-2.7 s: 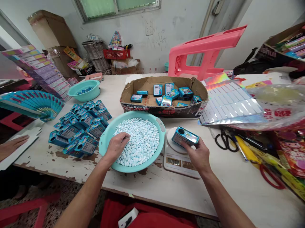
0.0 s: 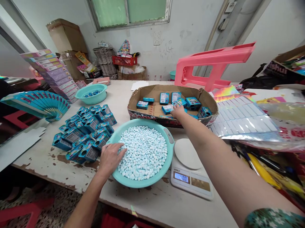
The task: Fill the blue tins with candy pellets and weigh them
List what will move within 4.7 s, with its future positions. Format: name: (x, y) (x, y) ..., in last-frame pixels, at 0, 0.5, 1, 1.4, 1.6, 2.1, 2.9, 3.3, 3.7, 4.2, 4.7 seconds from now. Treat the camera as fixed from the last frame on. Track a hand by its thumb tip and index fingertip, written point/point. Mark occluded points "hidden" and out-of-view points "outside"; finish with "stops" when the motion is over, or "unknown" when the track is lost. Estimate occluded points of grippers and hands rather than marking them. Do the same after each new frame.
blue candy tin: hidden hidden hidden hidden hidden hidden (185, 205) (170, 197) (171, 194) stops

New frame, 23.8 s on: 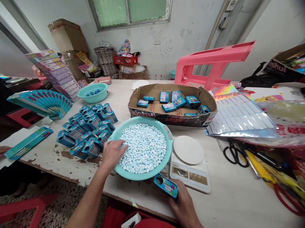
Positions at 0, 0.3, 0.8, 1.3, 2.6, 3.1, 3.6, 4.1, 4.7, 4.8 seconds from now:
blue candy tin: (166, 186) (166, 186) (166, 185) (166, 185) (166, 186) (167, 185) hidden hidden (166, 198) (167, 188)
left hand: (127, 145)/(126, 143) (127, 145)/(126, 144) (127, 145)/(126, 143) (127, 145)/(126, 143) (148, 157)/(138, 147) (146, 160)/(139, 149) (144, 157)/(138, 150) (141, 151)/(138, 143) stops
right hand: (172, 193)/(166, 183) (171, 193)/(166, 183) (172, 194)/(167, 183) (172, 193)/(166, 183) (165, 196)/(168, 183) (164, 197)/(170, 184) unknown

